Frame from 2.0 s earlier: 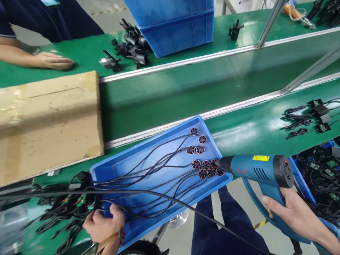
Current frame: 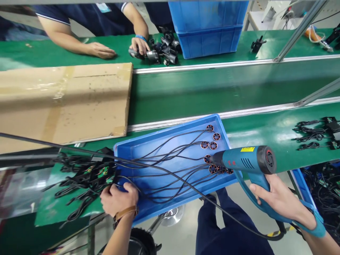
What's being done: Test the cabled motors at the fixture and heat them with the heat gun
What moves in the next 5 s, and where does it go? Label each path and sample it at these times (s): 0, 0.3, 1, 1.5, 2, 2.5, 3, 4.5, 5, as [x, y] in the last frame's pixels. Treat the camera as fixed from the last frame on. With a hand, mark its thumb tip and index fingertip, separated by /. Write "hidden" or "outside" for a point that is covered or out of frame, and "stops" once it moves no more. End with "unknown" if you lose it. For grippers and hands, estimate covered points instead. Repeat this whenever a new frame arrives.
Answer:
teal heat gun: [248, 161] [246, 161] [249, 164] [253, 167] [248, 170] [250, 172] [268, 197] [278, 203] [269, 178]
right hand: [250, 184]/[250, 183] [248, 184]/[249, 181] [252, 188]/[251, 181] [257, 191]/[256, 184] [255, 196]/[254, 188] [257, 200]/[256, 190] [272, 230]/[272, 230] [277, 234]/[272, 227] [269, 203]/[265, 196]

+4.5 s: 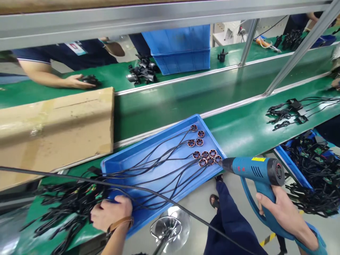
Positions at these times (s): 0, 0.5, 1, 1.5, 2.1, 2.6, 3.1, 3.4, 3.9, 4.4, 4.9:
teal heat gun: [256, 170] [244, 151] [221, 132] [219, 131] [209, 131] [216, 129] [222, 126] [221, 123] [222, 122] [213, 117] [213, 116]
right hand: [256, 193]/[256, 193] [244, 168]/[245, 167] [222, 146]/[226, 148] [220, 143]/[225, 147] [211, 144]/[216, 149] [217, 142]/[220, 146] [222, 139]/[228, 144] [220, 135]/[226, 140] [220, 135]/[225, 139] [210, 130]/[216, 134] [210, 130]/[216, 133]

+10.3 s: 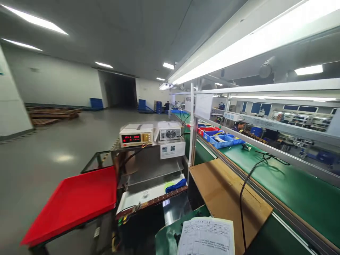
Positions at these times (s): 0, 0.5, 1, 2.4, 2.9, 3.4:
printed paper form with yellow backing: hidden [211, 177] [218, 165] [214, 151] hidden hidden

